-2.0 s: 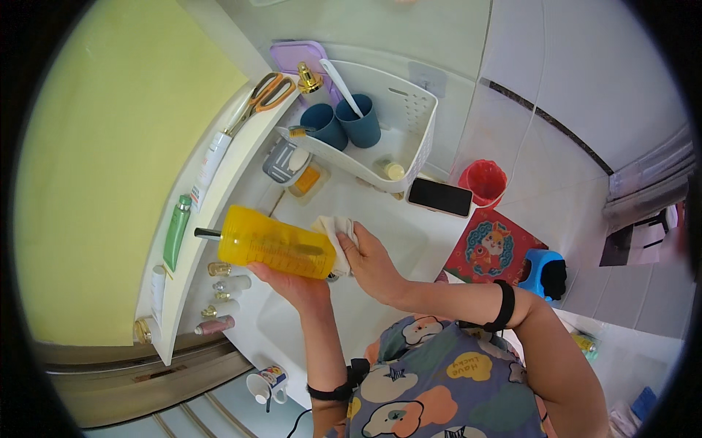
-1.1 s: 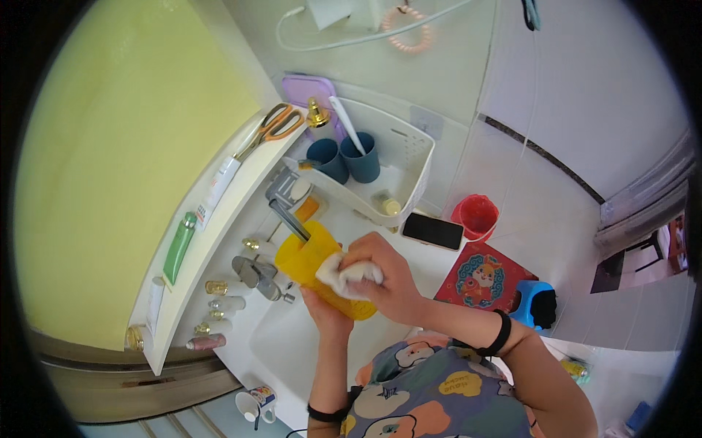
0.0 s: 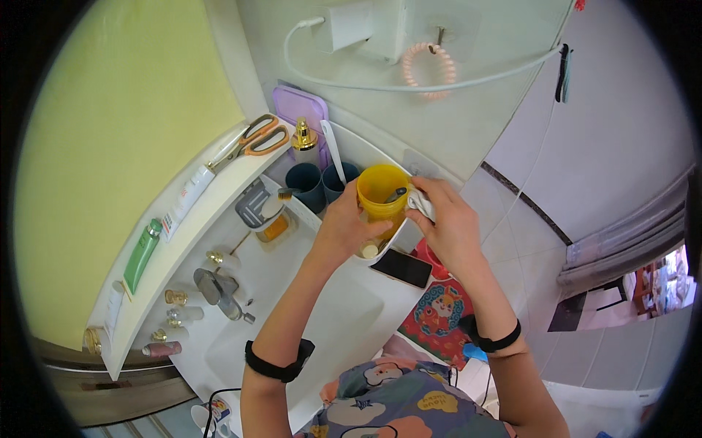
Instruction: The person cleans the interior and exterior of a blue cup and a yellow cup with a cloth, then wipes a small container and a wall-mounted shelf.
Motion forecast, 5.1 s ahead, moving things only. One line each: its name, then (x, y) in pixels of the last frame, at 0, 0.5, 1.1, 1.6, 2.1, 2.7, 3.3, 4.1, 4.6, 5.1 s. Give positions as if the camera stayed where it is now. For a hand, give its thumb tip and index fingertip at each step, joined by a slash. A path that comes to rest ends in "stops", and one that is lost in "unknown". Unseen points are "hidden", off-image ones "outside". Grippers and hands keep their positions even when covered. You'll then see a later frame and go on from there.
white cleaning cloth: (420, 203) (440, 225) (428, 267) (322, 309) (325, 342) (348, 287) (353, 313) (374, 325) (441, 249) (407, 228)
small cream-colored bottle: (370, 250) (370, 250) (351, 236) (306, 287) (317, 296) (331, 301) (337, 304) (322, 261) (368, 237) (372, 249)
left hand: (389, 224)/(367, 181) (381, 225)/(364, 183) (357, 244)/(359, 225) (273, 267)/(306, 254) (292, 266)/(309, 259) (298, 283)/(329, 267) (324, 280)/(343, 275) (322, 269)/(311, 245) (373, 249)/(372, 226) (379, 262)/(380, 235)
right hand: (412, 214)/(419, 183) (436, 226)/(444, 206) (424, 268)/(430, 247) (340, 318)/(327, 315) (348, 346)/(326, 351) (351, 304)/(345, 287) (343, 319)/(339, 308) (382, 317)/(371, 314) (443, 248)/(444, 236) (414, 235)/(410, 219)

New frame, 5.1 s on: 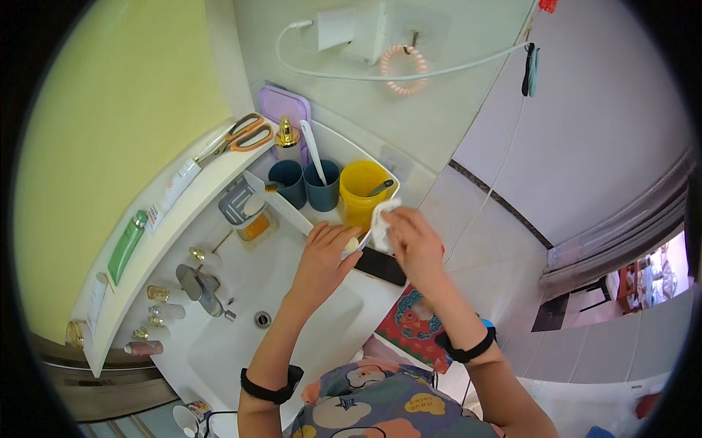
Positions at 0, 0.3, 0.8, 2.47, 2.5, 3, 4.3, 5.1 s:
yellow plastic cup: (363, 192) (363, 192) (363, 192) (363, 192) (363, 192) (363, 192) (376, 181) (352, 191)
white cleaning cloth: (385, 222) (385, 230) (313, 275) (339, 248) (347, 254) (416, 218) (369, 130) (381, 161)
left hand: (358, 256)/(359, 230) (358, 254)/(354, 226) (322, 278)/(307, 262) (335, 257)/(332, 237) (341, 263)/(341, 243) (388, 236)/(380, 197) (387, 206)/(365, 163) (365, 212)/(344, 165)
right hand: (392, 229)/(387, 213) (393, 238)/(384, 221) (321, 304)/(314, 262) (375, 257)/(371, 241) (375, 258)/(372, 240) (425, 222)/(423, 201) (393, 144)/(380, 120) (398, 183)/(387, 171)

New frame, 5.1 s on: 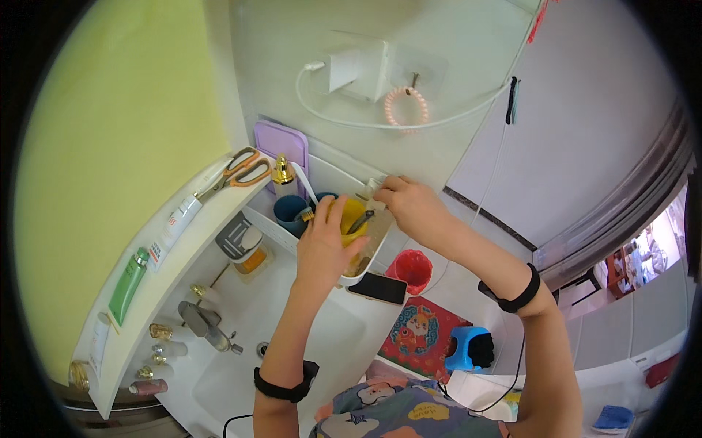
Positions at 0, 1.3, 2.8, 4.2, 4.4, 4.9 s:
white cleaning cloth: (375, 192) (453, 183) outside (224, 7) outside outside
left hand: (365, 240)/(342, 198) (420, 222)/(474, 190) outside (216, 6)/outside outside outside
right hand: (392, 211)/(382, 200) (458, 193)/(442, 152) outside outside outside outside

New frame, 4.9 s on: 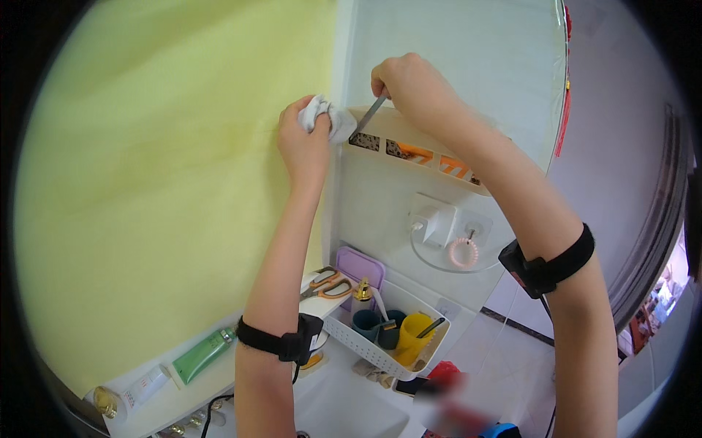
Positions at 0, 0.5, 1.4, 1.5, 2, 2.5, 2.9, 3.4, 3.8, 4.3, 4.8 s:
white cleaning cloth: (326, 117) (337, 156) (360, 182) (352, 193) (454, 341) (507, 350) (529, 368) (515, 390) (511, 398) (474, 402) (394, 433)
gray metal tweezers: (371, 113) (372, 117) (413, 86) (402, 89) (466, 310) (527, 332) (543, 355) (538, 380) (535, 387) (499, 395) (425, 410)
left hand: (324, 116)/(314, 98) (337, 162)/(334, 145) (356, 179)/(352, 160) (357, 197)/(353, 177) (454, 332)/(452, 303) (505, 345)/(511, 328) (531, 368)/(535, 354) (517, 383)/(525, 375) (528, 390)/(531, 375) (486, 388)/(488, 381) (405, 422)/(402, 422)
right hand: (394, 92)/(389, 91) (398, 94)/(391, 94) (442, 65)/(430, 64) (453, 80)/(436, 76) (490, 305)/(479, 300) (539, 332)/(542, 327) (537, 360)/(538, 348) (544, 387)/(530, 382) (545, 390)/(522, 394) (507, 392)/(488, 394) (427, 415)/(426, 410)

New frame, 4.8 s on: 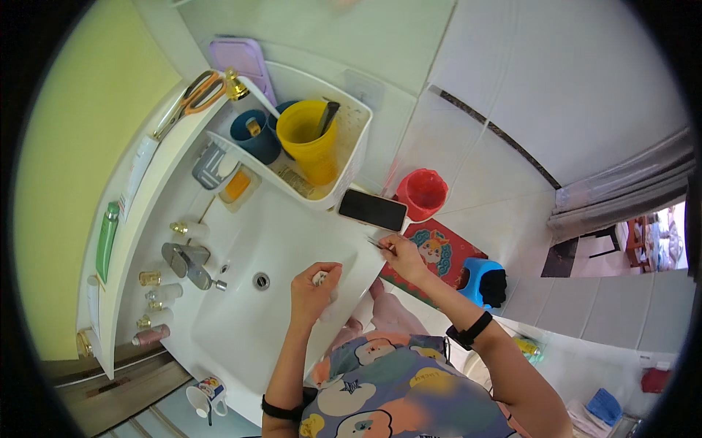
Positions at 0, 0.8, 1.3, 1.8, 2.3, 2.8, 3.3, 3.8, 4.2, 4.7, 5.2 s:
white cleaning cloth: (324, 285) (246, 260) hidden hidden hidden hidden hidden hidden hidden hidden hidden
left hand: (336, 270)/(337, 268) (232, 230)/(246, 228) unknown
right hand: (383, 250)/(382, 242) (397, 212)/(383, 203) unknown

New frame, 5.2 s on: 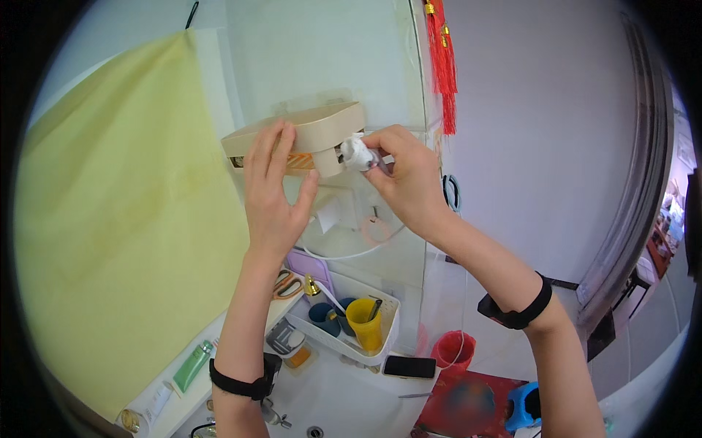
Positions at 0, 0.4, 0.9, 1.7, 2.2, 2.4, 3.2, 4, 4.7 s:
white cleaning cloth: (360, 154) (358, 167) (321, 187) (246, 179) (276, 343) (320, 391) outside (544, 366) (584, 376)
gray metal tweezers: (414, 395) (414, 395) (414, 395) (414, 395) (414, 395) (414, 393) (440, 400) (553, 358) (580, 385)
left hand: (308, 172)/(289, 126) (312, 189)/(292, 147) (321, 194)/(315, 179) (249, 184)/(241, 178) (266, 341)/(254, 328) (316, 390)/(306, 379) outside (544, 353)/(548, 348) (586, 372)/(593, 362)
right hand: (368, 164)/(364, 143) (362, 184)/(360, 160) (383, 168)/(339, 137) (329, 149)/(300, 124) (418, 359)/(405, 353) (429, 403)/(424, 393) (450, 395)/(446, 396) (565, 347)/(555, 352) (595, 373)/(602, 359)

